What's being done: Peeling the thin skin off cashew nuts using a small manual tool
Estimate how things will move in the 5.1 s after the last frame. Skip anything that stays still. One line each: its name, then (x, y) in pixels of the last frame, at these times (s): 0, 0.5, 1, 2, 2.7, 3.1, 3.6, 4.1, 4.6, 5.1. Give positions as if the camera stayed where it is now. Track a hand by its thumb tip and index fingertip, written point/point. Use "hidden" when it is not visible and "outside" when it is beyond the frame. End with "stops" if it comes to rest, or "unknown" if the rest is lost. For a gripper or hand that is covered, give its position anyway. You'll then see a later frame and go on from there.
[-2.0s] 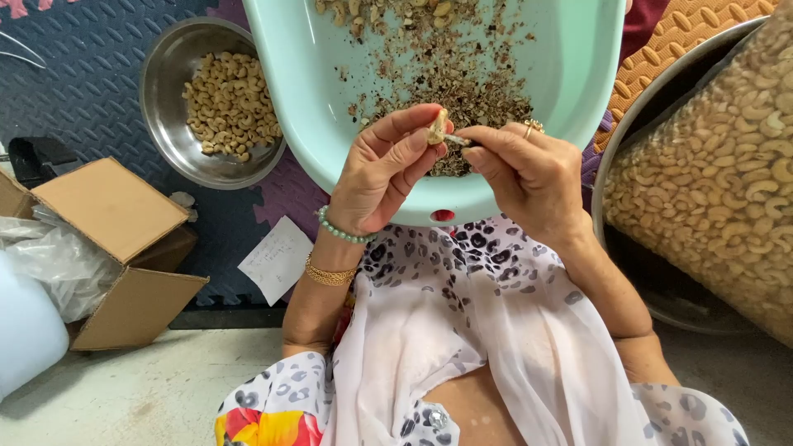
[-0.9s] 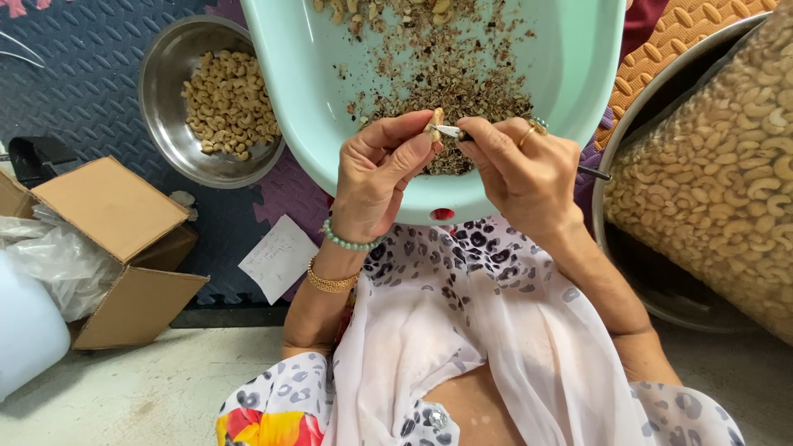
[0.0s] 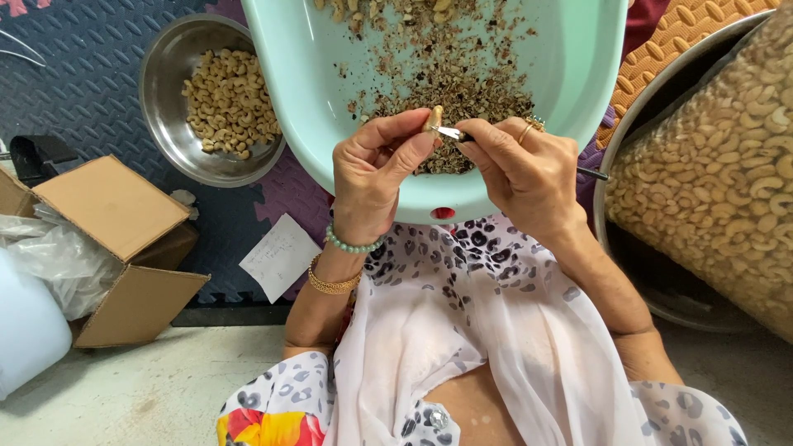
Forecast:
left hand: (427, 139)/(421, 113) (421, 134)/(426, 108) (428, 137)/(433, 111) (418, 132)/(421, 105) (415, 140)/(423, 113) (424, 140)/(426, 111) (424, 137)/(419, 110) (423, 137)/(417, 112) (416, 133)/(417, 112) (412, 130)/(417, 109)
right hand: (470, 137)/(462, 125) (472, 137)/(460, 118) (470, 128)/(458, 111) (470, 139)/(455, 125) (474, 138)/(460, 121) (471, 143)/(460, 128) (469, 140)/(455, 124) (467, 137)/(452, 126) (457, 137)/(444, 129) (463, 138)/(452, 121)

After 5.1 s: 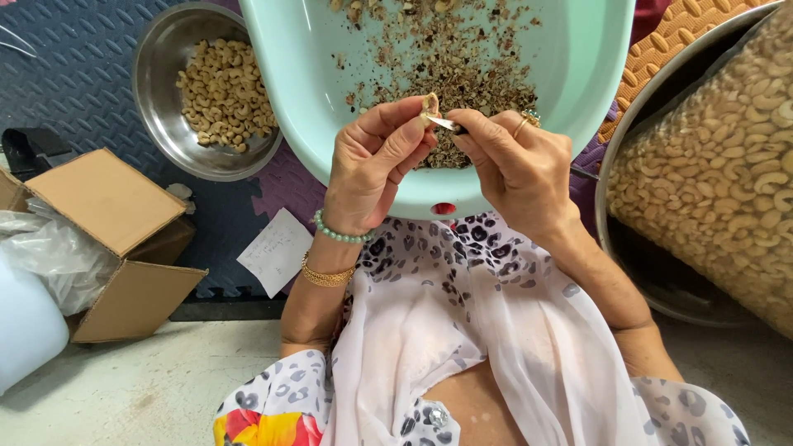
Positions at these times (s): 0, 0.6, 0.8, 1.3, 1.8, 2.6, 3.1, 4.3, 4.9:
small black-handled peeling knife: (455, 128) (448, 122) (447, 119) (452, 128) (450, 123) (458, 108) (459, 126) (444, 118) (451, 126)
cashew nut: (430, 108) (420, 109) (420, 115) (425, 112) (425, 114) (431, 129) (427, 111) (416, 118) (426, 111)
right hand: (465, 131)/(453, 115) (464, 123)/(449, 108) (467, 114)/(450, 100) (462, 128)/(450, 116) (467, 125)/(450, 107) (477, 109)/(453, 99) (466, 132)/(454, 115) (453, 120)/(442, 106) (457, 129)/(444, 115)

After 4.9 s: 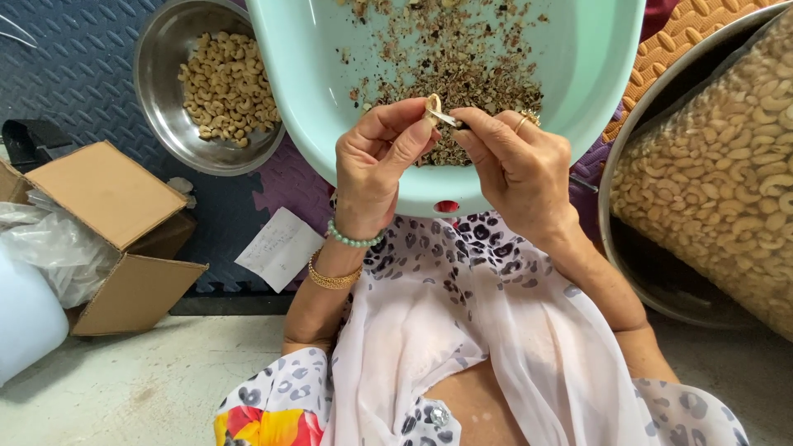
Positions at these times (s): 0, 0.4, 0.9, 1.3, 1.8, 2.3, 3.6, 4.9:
small black-handled peeling knife: (458, 124) (462, 124) (460, 121) (471, 119) (461, 114) (477, 119) (469, 137) (489, 117)
cashew nut: (432, 108) (434, 108) (433, 112) (432, 114) (449, 139) (449, 126) (433, 117) (453, 129)
left hand: (424, 126)/(422, 103) (429, 128)/(425, 102) (424, 128)/(426, 106) (424, 138)/(422, 106) (433, 154)/(439, 129) (442, 149)/(436, 115) (418, 126)/(422, 95) (429, 144)/(433, 121)
right hand: (464, 127)/(451, 112) (469, 128)/(459, 114) (475, 125)/(462, 107) (474, 127)/(471, 105) (465, 120)/(460, 102) (459, 137)/(460, 117) (472, 144)/(468, 125) (463, 133)/(469, 116)

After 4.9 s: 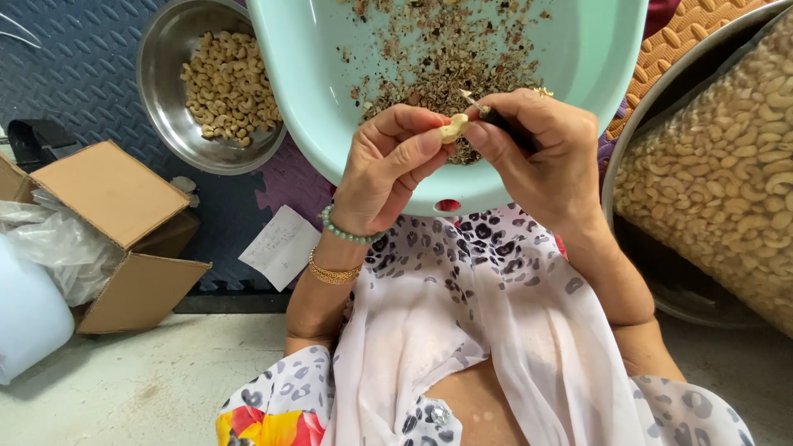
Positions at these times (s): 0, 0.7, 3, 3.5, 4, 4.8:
small black-handled peeling knife: (491, 115) (477, 134) (477, 105) (488, 97) (549, 50) (548, 71)
cashew nut: (454, 128) (446, 113) hidden hidden hidden hidden
left hand: (430, 143)/(434, 119) (434, 137)/(439, 93) unknown
right hand: (464, 132)/(470, 114) (476, 140)/(473, 118) (469, 119)/(460, 101) (474, 114)/(463, 92) (503, 71)/(501, 32) (511, 79)/(498, 42)

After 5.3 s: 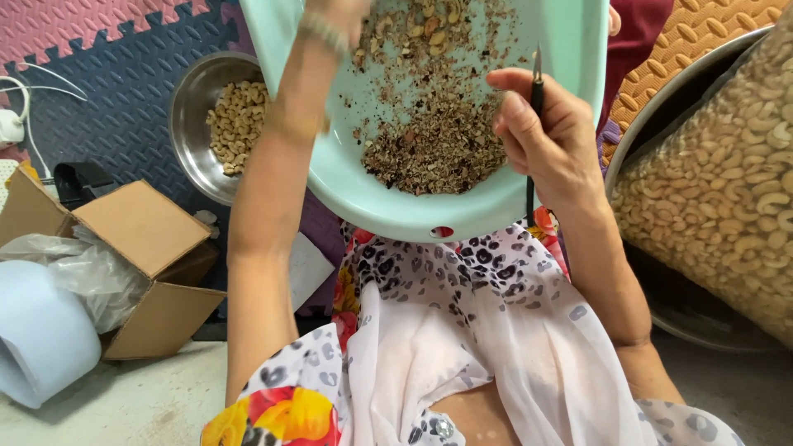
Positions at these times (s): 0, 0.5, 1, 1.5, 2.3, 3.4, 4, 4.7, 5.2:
small black-handled peeling knife: (537, 99) (480, 114) (475, 141) (471, 147) (479, 140) (491, 146) (485, 149) (455, 174) (470, 147)
cashew nut: hidden (434, 96) (442, 115) (446, 124) (437, 124) (446, 146) (433, 143) (432, 152) (431, 150)
left hand: (424, 19)/(430, 1) (426, 122)/(427, 74) (431, 145)/(433, 94) (435, 153)/(437, 106) (432, 153)/(427, 110) (439, 167)/(433, 133) (420, 170)/(416, 145) (420, 179)/(413, 157) (412, 170)/(414, 148)
right hand: (505, 109)/(488, 82) (482, 135)/(471, 99) (476, 158)/(465, 130) (471, 161)/(463, 135) (480, 150)/(467, 131) (455, 162)/(463, 138) (477, 165)/(469, 139) (453, 184)/(448, 168) (464, 157)/(459, 136)

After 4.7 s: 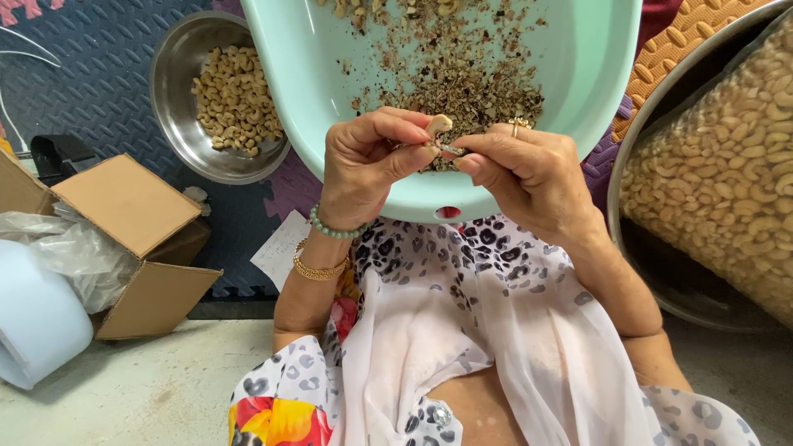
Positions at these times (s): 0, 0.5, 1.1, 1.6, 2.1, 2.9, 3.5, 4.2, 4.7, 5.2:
small black-handled peeling knife: (462, 152) (480, 123) (470, 132) (467, 141) (463, 153) (470, 131) (475, 132) (474, 129) (465, 130) (466, 120)
left hand: (425, 159)/(417, 135) (415, 149)/(418, 124) (431, 162)/(426, 110) (415, 141)/(420, 111) (418, 148)/(420, 116) (412, 139)/(412, 106) (420, 142)/(420, 110) (424, 138)/(425, 101) (421, 127)/(422, 93) (418, 127)/(418, 96)
right hand: (459, 164)/(455, 147) (472, 134)/(467, 111) (470, 146)/(463, 128) (465, 155)/(456, 136) (466, 166)/(463, 148) (472, 134)/(471, 112) (475, 141)/(470, 125) (477, 137)/(470, 126) (474, 138)/(462, 118) (471, 116)/(469, 100)

